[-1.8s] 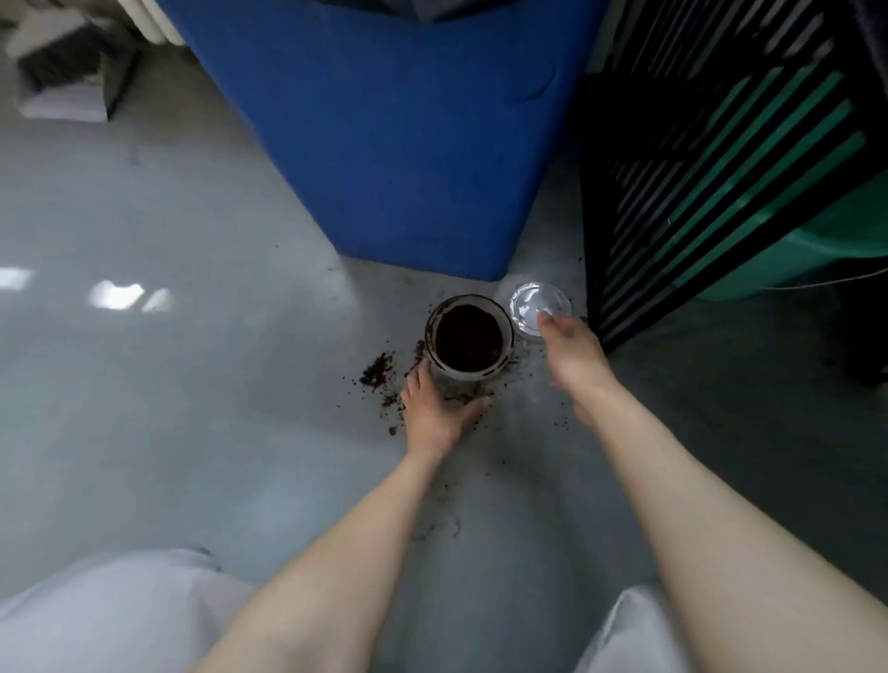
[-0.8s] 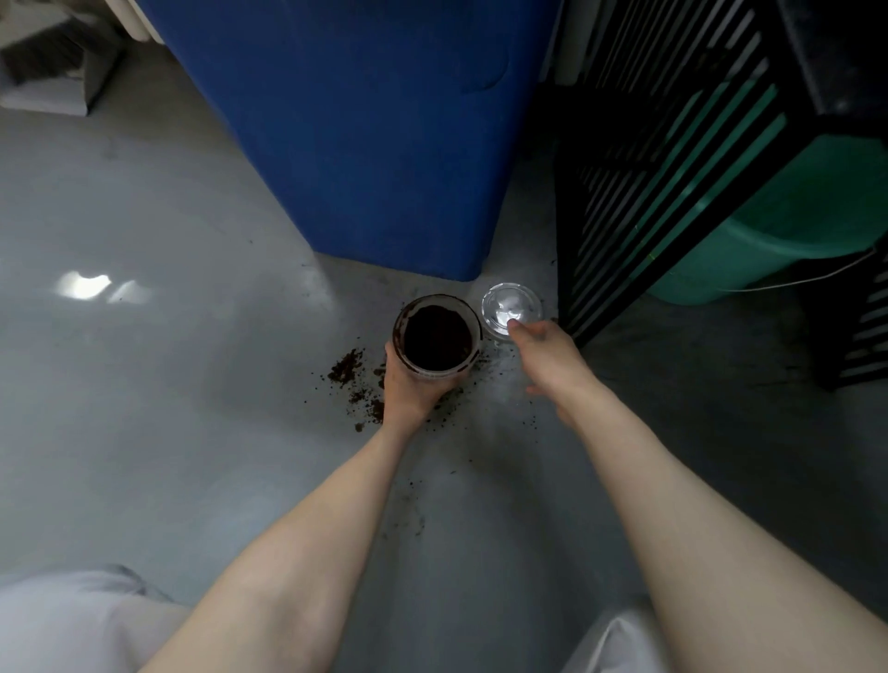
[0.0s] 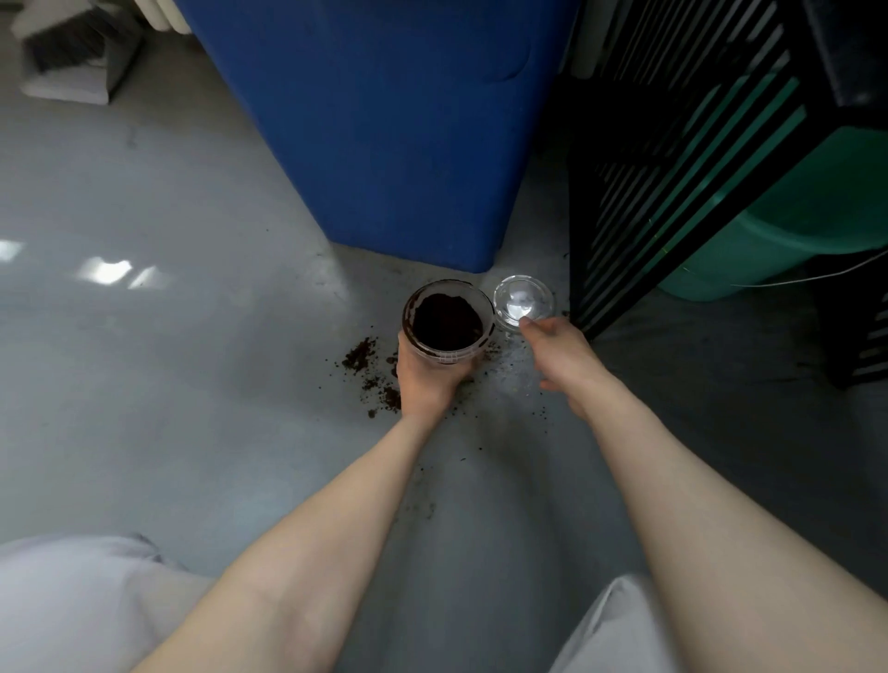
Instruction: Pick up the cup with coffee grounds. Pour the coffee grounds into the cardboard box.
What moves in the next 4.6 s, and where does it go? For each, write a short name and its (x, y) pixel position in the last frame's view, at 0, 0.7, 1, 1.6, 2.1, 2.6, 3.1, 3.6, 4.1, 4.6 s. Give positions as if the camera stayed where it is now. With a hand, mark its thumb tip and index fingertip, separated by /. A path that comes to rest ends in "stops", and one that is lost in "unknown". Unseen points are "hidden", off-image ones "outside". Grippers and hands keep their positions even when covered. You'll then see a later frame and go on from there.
clear plastic cup: (448, 323) (320, 200) hidden hidden hidden hidden hidden hidden hidden hidden
left hand: (489, 354)/(428, 316) (379, 255)/(267, 185) unknown
right hand: (525, 315)/(526, 338) (509, 189)/(503, 198) unknown

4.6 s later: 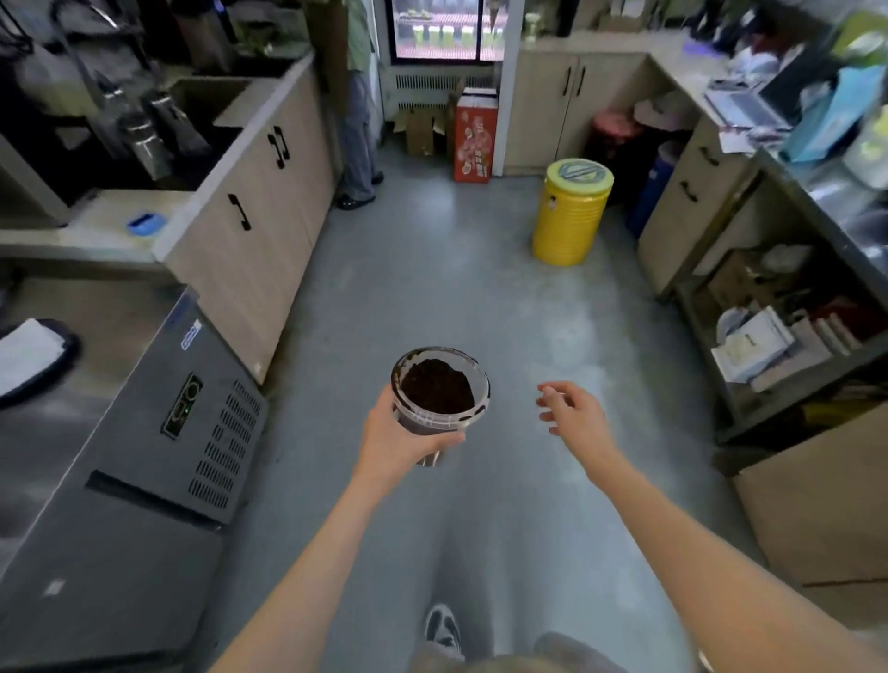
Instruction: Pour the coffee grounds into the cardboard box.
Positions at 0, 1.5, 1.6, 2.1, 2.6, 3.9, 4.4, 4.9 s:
clear plastic cup: (438, 395) (404, 146) (402, 135) (423, 102) (435, 63) (423, 29) (417, 27) (412, 40)
left hand: (464, 445)/(431, 383) (416, 152)/(394, 143) (414, 144)/(394, 135) (436, 106)/(415, 100) (447, 69)/(426, 63) (432, 30)/(416, 30) (424, 31)/(410, 27) (418, 41)/(406, 41)
right hand: (549, 393)/(540, 394) (459, 147)/(455, 153) (459, 138)/(454, 144) (474, 115)/(470, 119) (468, 80)/(464, 83) (445, 32)/(443, 36) (438, 32)/(437, 37) (431, 44)/(430, 48)

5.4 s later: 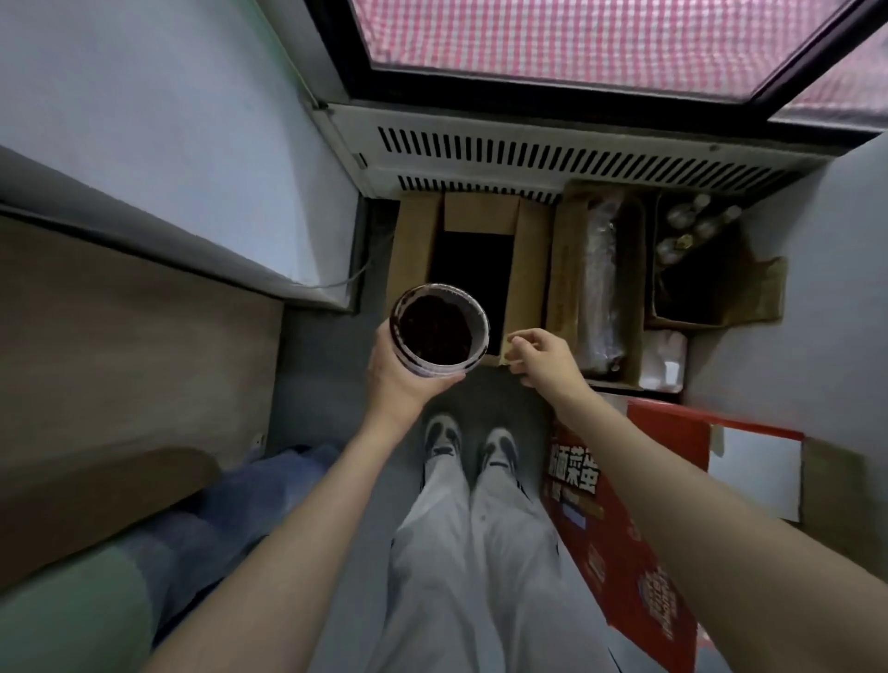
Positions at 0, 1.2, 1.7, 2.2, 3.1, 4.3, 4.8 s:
clear plastic cup: (438, 332) (456, 301) (458, 311) (457, 318) (458, 326) (478, 330) (476, 334)
left hand: (463, 375)/(404, 321) (458, 331)/(445, 281) (463, 336)/(449, 294) (465, 338)/(445, 302) (469, 305)/(441, 321) (467, 302)/(470, 335) (471, 306)/(467, 339)
right hand: (516, 337)/(505, 340) (500, 316)/(505, 308) (505, 327)/(506, 315) (498, 328)/(500, 320) (494, 320)/(498, 326) (508, 325)/(505, 321) (514, 327)/(510, 321)

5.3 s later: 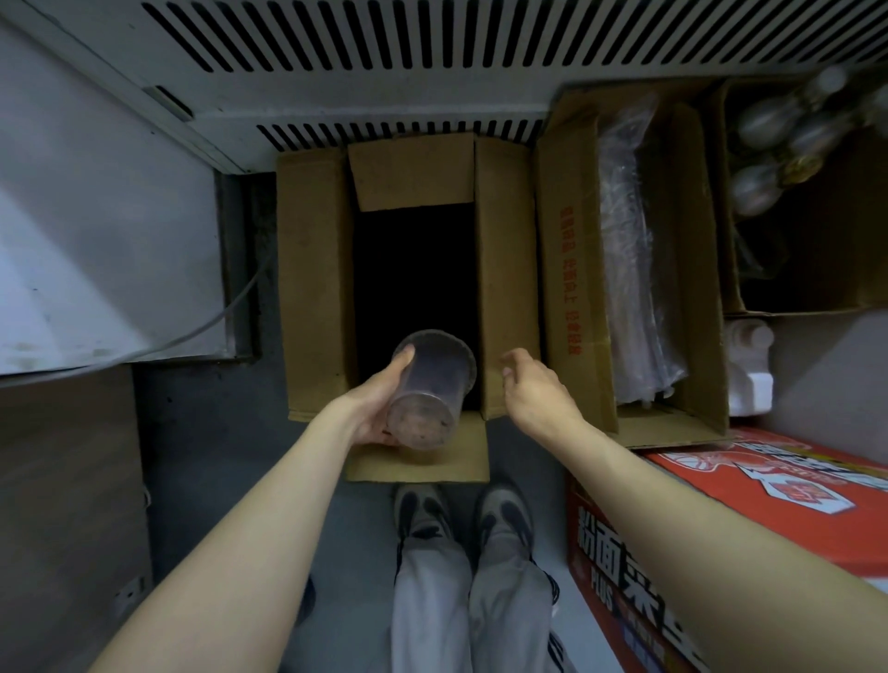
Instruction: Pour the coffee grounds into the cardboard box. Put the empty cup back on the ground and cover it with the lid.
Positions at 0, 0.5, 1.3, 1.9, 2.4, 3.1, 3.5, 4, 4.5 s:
clear plastic cup: (431, 389) (416, 381) (400, 371) (391, 373) (391, 382) hidden hidden hidden hidden
left hand: (418, 344)/(420, 387) (391, 336)/(413, 381) (363, 325)/(401, 359) (356, 334)/(395, 360) (353, 342)/(399, 372) unknown
right hand: (508, 364)/(504, 356) (486, 400)/(502, 416) (464, 437)/(472, 386) (470, 433)/(474, 391) (489, 422)/(494, 381) outside/(656, 591) unknown

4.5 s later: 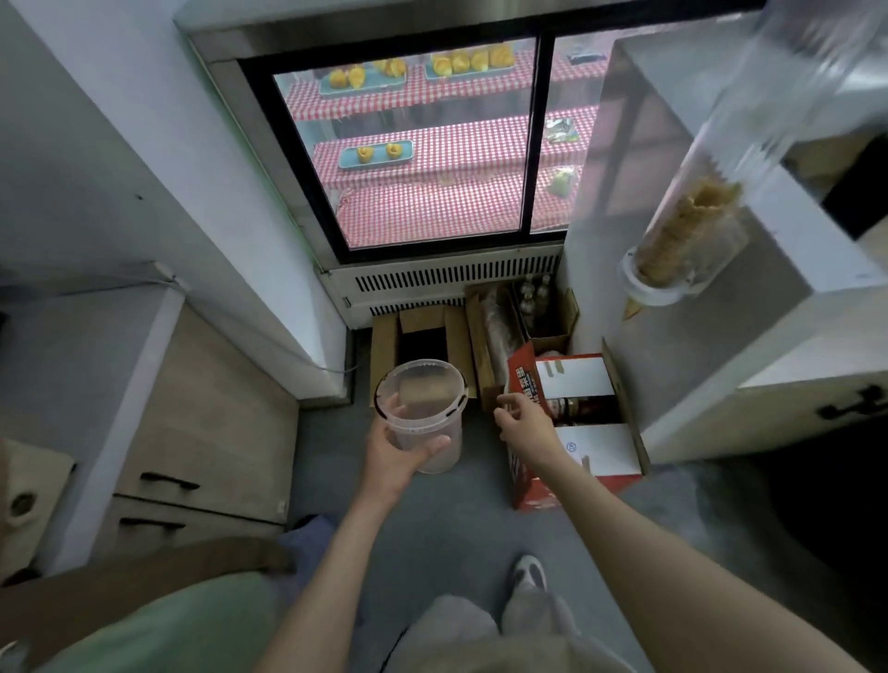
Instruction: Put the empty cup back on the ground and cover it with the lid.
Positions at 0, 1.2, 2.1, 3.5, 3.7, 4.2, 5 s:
clear plastic cup: (423, 412) outside hidden hidden hidden hidden hidden
left hand: (445, 445)/(406, 399) outside unknown
right hand: (496, 407)/(497, 398) outside unknown

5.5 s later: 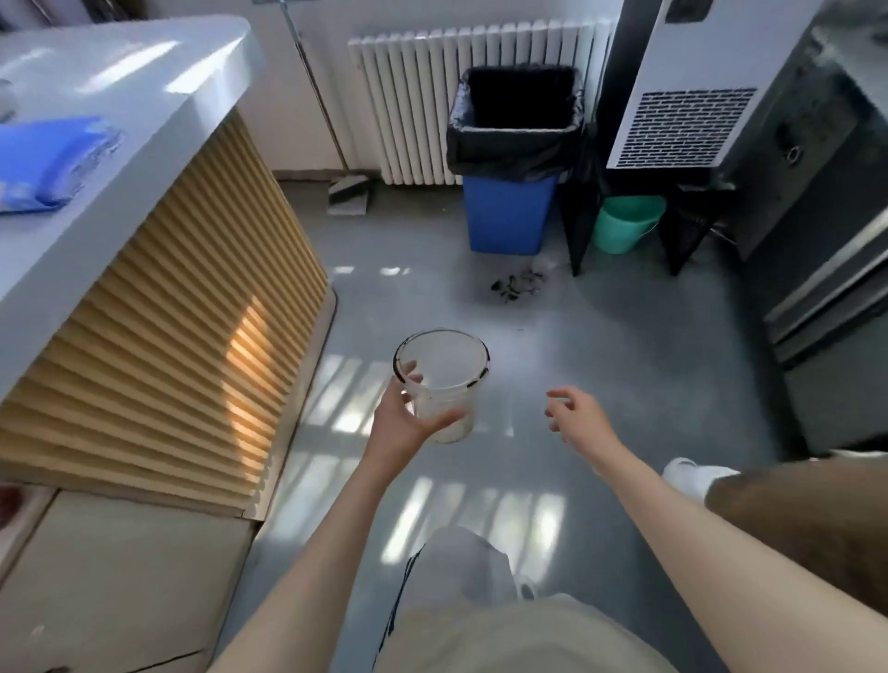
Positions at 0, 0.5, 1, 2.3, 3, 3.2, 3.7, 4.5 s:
clear plastic cup: (443, 380) (474, 234) (508, 166) (529, 215) (529, 261) stops
left hand: (464, 406)/(421, 359) (484, 257)/(457, 230) (520, 178)/(498, 154) (538, 228)/(517, 216) (537, 272)/(521, 258) (539, 274)/(522, 260) (535, 272)/(515, 262) (510, 281)/(516, 283)
right hand: (556, 403)/(549, 394) (566, 261)/(560, 263) (581, 193)/(578, 199) (569, 224)/(568, 226) (554, 254)/(554, 252) (552, 249)/(552, 249) (550, 253)/(551, 252) (546, 265)/(548, 252)

